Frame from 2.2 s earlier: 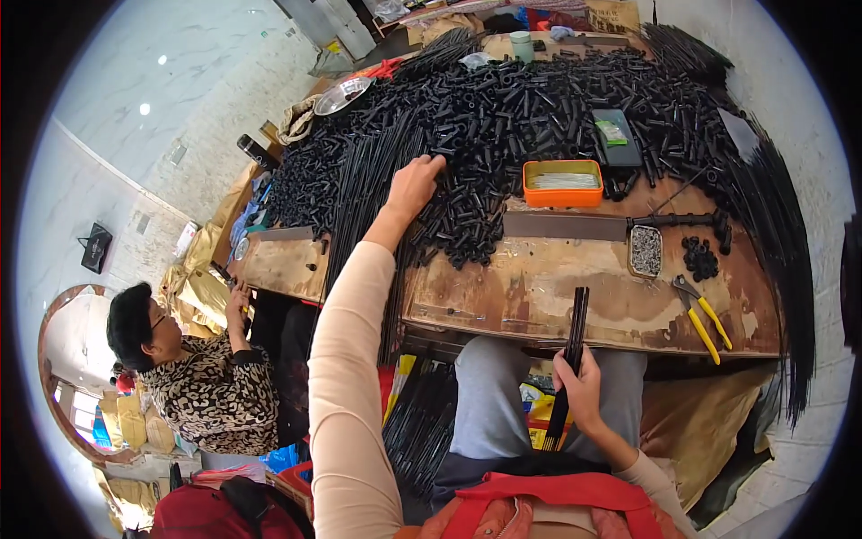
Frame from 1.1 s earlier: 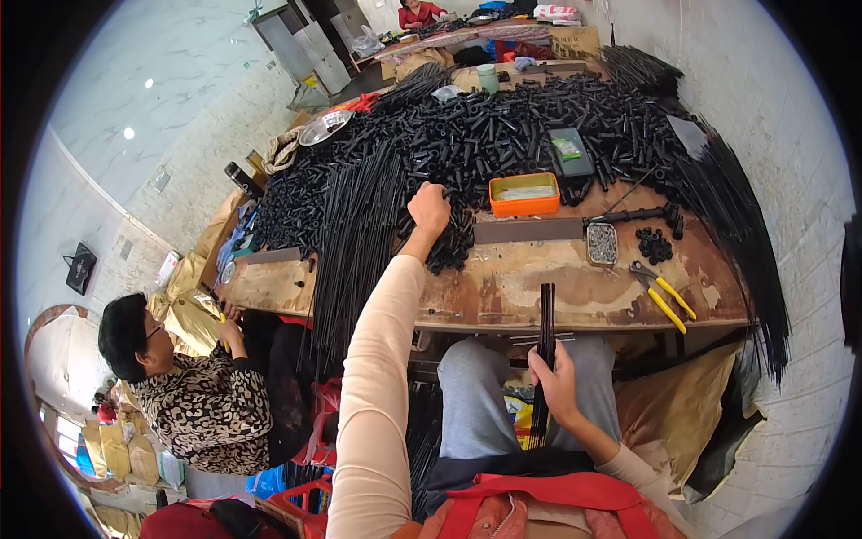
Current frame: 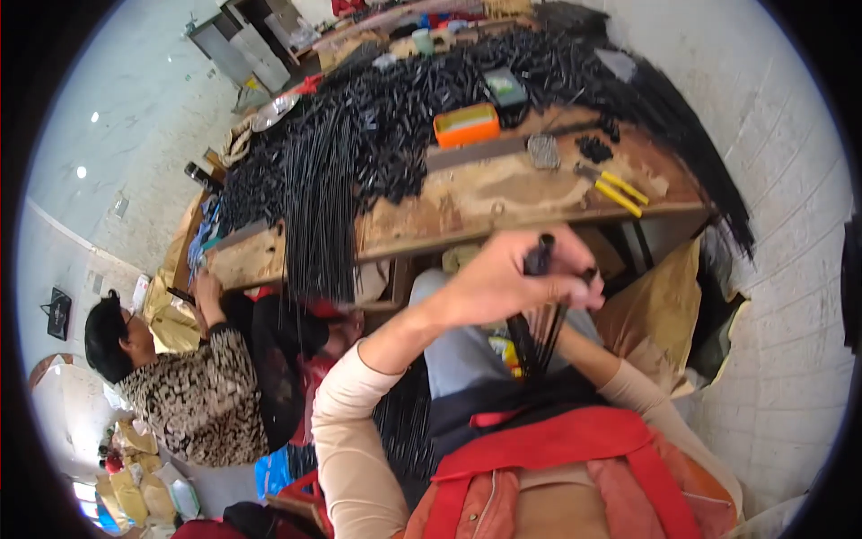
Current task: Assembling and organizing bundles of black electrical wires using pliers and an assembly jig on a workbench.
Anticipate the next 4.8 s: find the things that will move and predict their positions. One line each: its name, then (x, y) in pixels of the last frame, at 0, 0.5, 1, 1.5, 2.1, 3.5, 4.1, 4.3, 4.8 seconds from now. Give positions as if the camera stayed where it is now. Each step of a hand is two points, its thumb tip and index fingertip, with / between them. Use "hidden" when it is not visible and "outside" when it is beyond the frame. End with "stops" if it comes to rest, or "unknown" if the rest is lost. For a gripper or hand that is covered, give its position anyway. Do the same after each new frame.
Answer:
bundle of thin black rods threaded with wire: (536, 353) (540, 392) (539, 384) (538, 384) (538, 383) (538, 390) stops
long black plastic flanged sleeve: (540, 255) (421, 290) (428, 290) (426, 295) (438, 298) (442, 305) stops
short black plastic hub: (589, 279) (432, 264) (436, 266) (434, 270) (462, 278) (472, 285) (470, 286) (471, 284) (476, 285)
left hand: (581, 296)/(586, 274) (438, 270)/(445, 267) (442, 269)/(444, 264) (440, 272)/(442, 267) (456, 285)/(465, 280) (465, 291)/(469, 278) (466, 293)/(468, 283) (464, 291)/(469, 282) (469, 291)/(476, 281)
right hand: (503, 287)/(499, 278) (494, 328)/(490, 324) (497, 324)/(495, 321) (495, 326)/(493, 324) (501, 319)/(498, 321) stops

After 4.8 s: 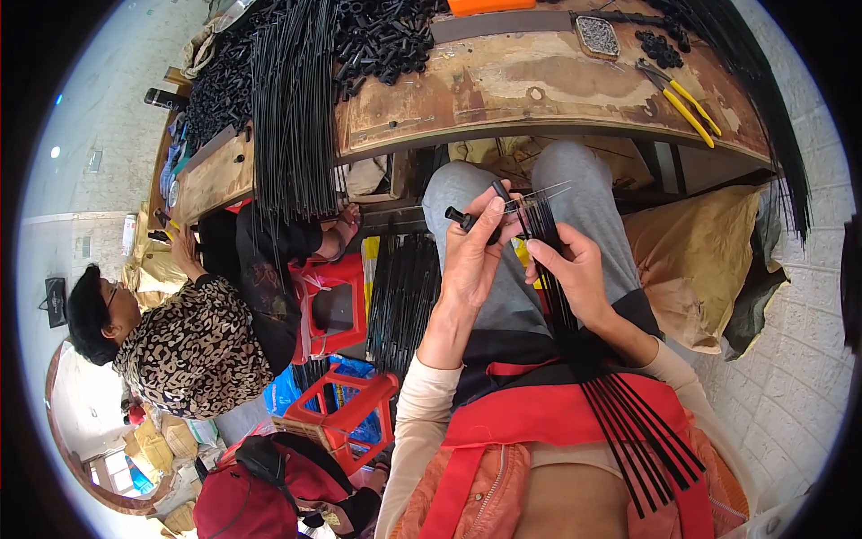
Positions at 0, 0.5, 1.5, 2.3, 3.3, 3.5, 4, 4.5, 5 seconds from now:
long black plastic flanged sleeve: (462, 220) (458, 223) (461, 230) (464, 238) (464, 238) (464, 237) (465, 234) (474, 233) (472, 240)
left hand: (494, 204)/(503, 187) (495, 210)/(504, 196) (508, 224)/(501, 196) (502, 224)/(502, 199) (503, 226)/(498, 202) (504, 223)/(496, 199) (505, 227)/(503, 199) (502, 223)/(523, 214) (498, 226)/(525, 211)

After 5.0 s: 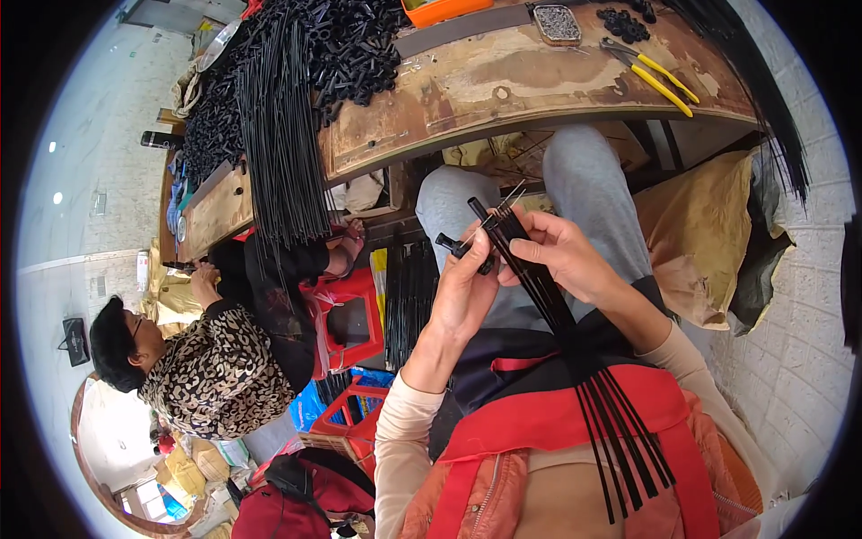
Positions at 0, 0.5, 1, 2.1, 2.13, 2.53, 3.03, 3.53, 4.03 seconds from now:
long black plastic flanged sleeve: (454, 247) (457, 243) (430, 183) (457, 174) (457, 176) (462, 183) (451, 193) (455, 191) (462, 188)
left hand: (476, 230)/(504, 211) (481, 221)/(496, 198) (458, 152)/(462, 121) (465, 192)/(453, 170) (465, 192)/(453, 170) (467, 198)/(464, 174) (479, 230)/(423, 180) (474, 227)/(432, 165) (480, 228)/(450, 168)
right hand: (516, 242)/(503, 235) (518, 242)/(505, 238) (512, 239)/(496, 233) (509, 235)/(493, 231) (509, 235)/(493, 230) (509, 237)/(493, 231) (504, 239)/(486, 230) (507, 241)/(489, 238) (517, 237)/(496, 233)

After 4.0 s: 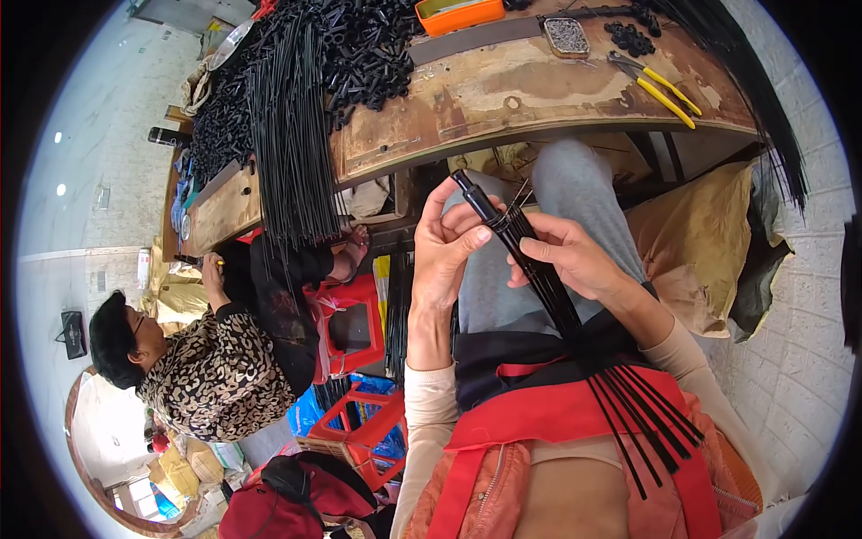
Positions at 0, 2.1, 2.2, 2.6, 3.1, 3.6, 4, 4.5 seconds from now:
bundle of thin black rods threaded with wire: (575, 337) (487, 237) (487, 238) (479, 250) (485, 239) (484, 234) (478, 234) (480, 245)
long black plastic flanged sleeve: (473, 194) (433, 174) (433, 177) (422, 183) (437, 169) (453, 175) (444, 175) (446, 183)
left hand: (491, 234)/(461, 174) (458, 214)/(457, 185) (459, 215)/(458, 186) (452, 217)/(451, 192) (456, 216)/(462, 180) (471, 216)/(474, 179) (465, 223)/(470, 188) (468, 220)/(467, 188)
right hand: (526, 243)/(504, 239) (494, 219)/(487, 218) (495, 219)/(487, 219) (488, 223)/(476, 228) (498, 224)/(492, 223) (501, 234)/(496, 221) (497, 233)/(493, 225) (498, 239)/(506, 237)

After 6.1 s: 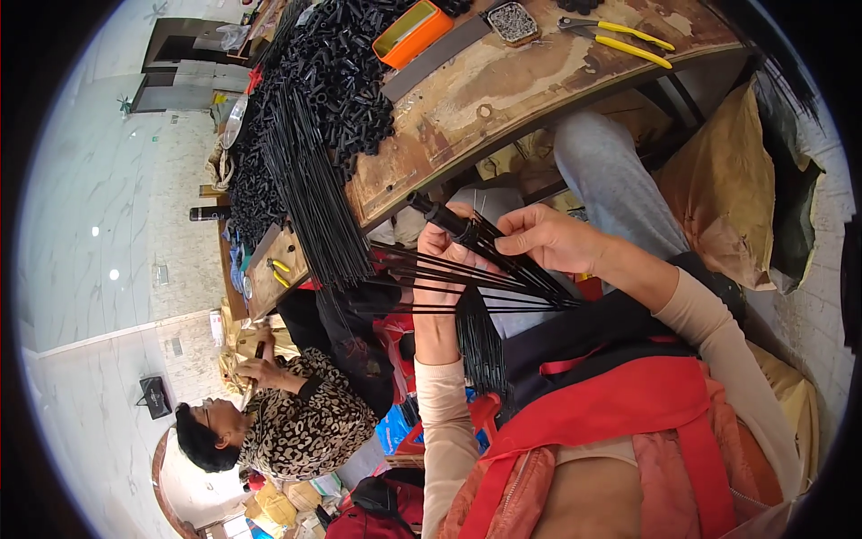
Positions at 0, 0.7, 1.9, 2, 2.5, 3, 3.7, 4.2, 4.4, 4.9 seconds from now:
bundle of thin black rods threaded with wire: (485, 272) (464, 244) (468, 244) (466, 244) (472, 247) (472, 242) (474, 244) (474, 255) (479, 253) (484, 268)
long black plastic flanged sleeve: (435, 213) (432, 176) (434, 189) (432, 190) (438, 192) (437, 189) (441, 189) (443, 206) (449, 208) (455, 224)
left hand: (464, 250)/(461, 207) (487, 220)/(467, 210) (487, 214)/(479, 207) (487, 214)/(476, 206) (493, 215)/(484, 205) (496, 216)/(483, 204) (496, 215)/(492, 207) (496, 231)/(497, 216) (495, 230)/(506, 223) (504, 239)/(519, 237)
right hand: (499, 244)/(496, 243) (494, 231)/(498, 213) (492, 232)/(500, 220) (491, 236)/(498, 225) (504, 224)/(504, 217) (505, 229)/(503, 224) (503, 226)/(505, 220) (505, 241)/(487, 253) (514, 237)/(487, 245) (602, 225)/(591, 220)

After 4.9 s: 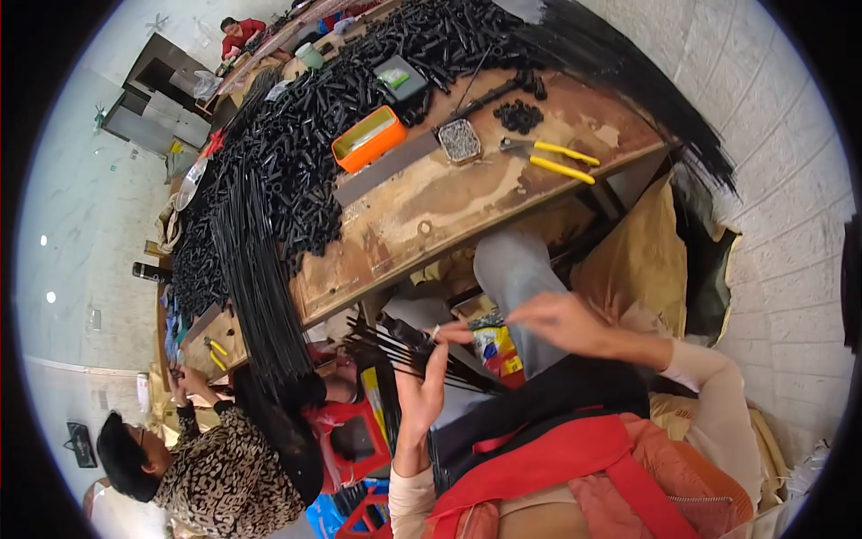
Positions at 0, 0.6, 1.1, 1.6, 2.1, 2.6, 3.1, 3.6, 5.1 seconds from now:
bundle of thin black rods threaded with wire: (424, 368) (453, 352) (446, 370) (441, 368) (443, 364) (434, 365) (438, 364) (436, 371) (433, 352)
long black plastic flanged sleeve: (399, 329) (443, 319) (421, 334) (426, 331) (429, 328) (420, 328) (434, 329) (432, 341) (425, 317)
yellow-handled pliers: (550, 158) (566, 234) (528, 340) (520, 340) (521, 336) (500, 337) (510, 344) (527, 373) (506, 341)
left hand: (442, 343)/(454, 341) (488, 348)/(482, 337) (475, 361)/(474, 325) (481, 355)/(479, 328) (483, 356)/(473, 317) (469, 362)/(466, 317) (477, 372)/(476, 322) (475, 375)/(480, 332) (461, 349)/(465, 332)
right hand: (527, 325)/(517, 320) (552, 230)/(539, 242) (556, 334)/(507, 312) (546, 328)/(509, 304) (543, 323)/(510, 300) (517, 329)/(477, 304) (541, 378)/(505, 332) (547, 394)/(541, 372) (520, 351)/(534, 334)

